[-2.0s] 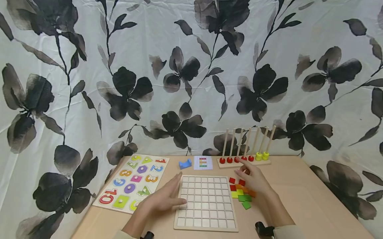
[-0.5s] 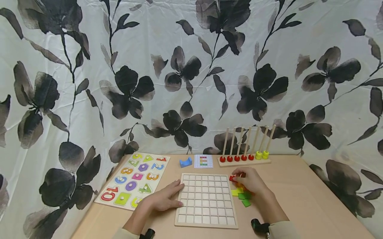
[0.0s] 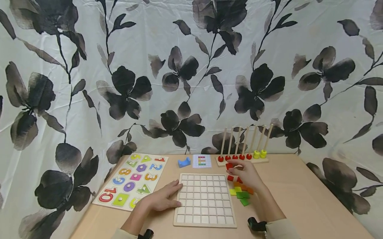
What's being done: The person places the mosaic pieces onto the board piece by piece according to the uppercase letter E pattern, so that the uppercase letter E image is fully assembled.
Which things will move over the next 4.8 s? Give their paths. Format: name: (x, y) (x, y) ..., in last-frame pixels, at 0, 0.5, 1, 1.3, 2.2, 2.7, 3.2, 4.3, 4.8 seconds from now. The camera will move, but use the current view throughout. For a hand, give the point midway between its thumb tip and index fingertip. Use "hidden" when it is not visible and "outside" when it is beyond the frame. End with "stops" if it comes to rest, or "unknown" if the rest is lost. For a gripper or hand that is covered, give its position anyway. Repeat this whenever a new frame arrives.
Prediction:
red square tile: (229, 166) (214, 171) (200, 178) (198, 181) stops
right hand: (228, 167) (212, 174) (197, 182) (195, 185) (195, 185) (204, 170) (215, 167) (229, 175) (228, 178)

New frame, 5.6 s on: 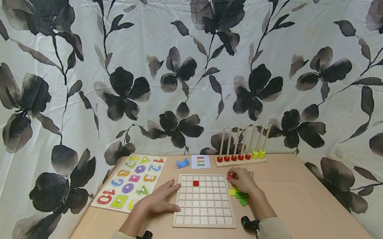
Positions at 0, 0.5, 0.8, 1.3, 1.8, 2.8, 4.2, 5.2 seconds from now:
red square tile: (230, 177) (230, 174) (228, 171) (222, 168) (211, 174) (204, 182) stops
right hand: (228, 179) (228, 176) (226, 170) (221, 170) (209, 176) (202, 184) (205, 177) (226, 169)

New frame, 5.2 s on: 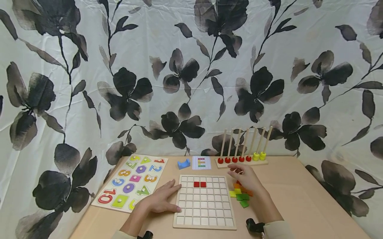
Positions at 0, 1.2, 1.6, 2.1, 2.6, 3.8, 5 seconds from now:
red square tile: (239, 183) (239, 181) (239, 181) (242, 179) (238, 174) (218, 176) (210, 183)
right hand: (227, 171) (238, 182) (237, 182) (240, 181) (237, 176) (217, 178) (209, 186)

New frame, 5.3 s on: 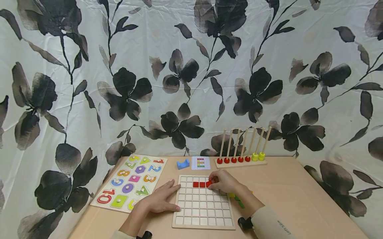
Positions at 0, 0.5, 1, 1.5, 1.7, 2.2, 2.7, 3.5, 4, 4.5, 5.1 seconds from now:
yellow square tile: (232, 195) (232, 195) (232, 195) (232, 195) (232, 195) (232, 195) (232, 193) (231, 190) (231, 190) (229, 185) (221, 174)
right hand: (208, 186) (208, 187) (212, 180) (220, 177) (224, 177) (229, 185) (230, 194) (229, 192) (229, 191) (227, 183) (220, 175)

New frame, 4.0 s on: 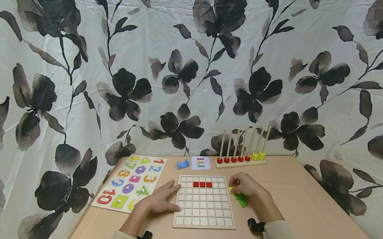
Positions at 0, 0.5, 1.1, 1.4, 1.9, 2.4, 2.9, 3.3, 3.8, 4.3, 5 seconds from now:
yellow square tile: (231, 189) (229, 184) (221, 173) (213, 175) (203, 181) (199, 187) (198, 189) stops
right hand: (229, 191) (227, 182) (220, 174) (213, 176) (202, 183) (198, 190) (197, 192) (197, 193) (195, 193) (196, 191) (208, 178)

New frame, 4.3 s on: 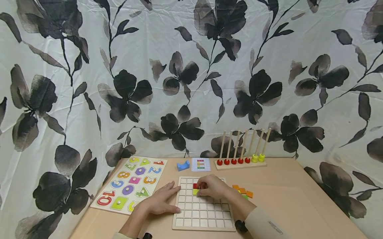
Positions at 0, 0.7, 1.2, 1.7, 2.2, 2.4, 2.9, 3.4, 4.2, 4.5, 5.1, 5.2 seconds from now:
right hand: (196, 193) (208, 179) (220, 176) (230, 176) (235, 183) (235, 187) stops

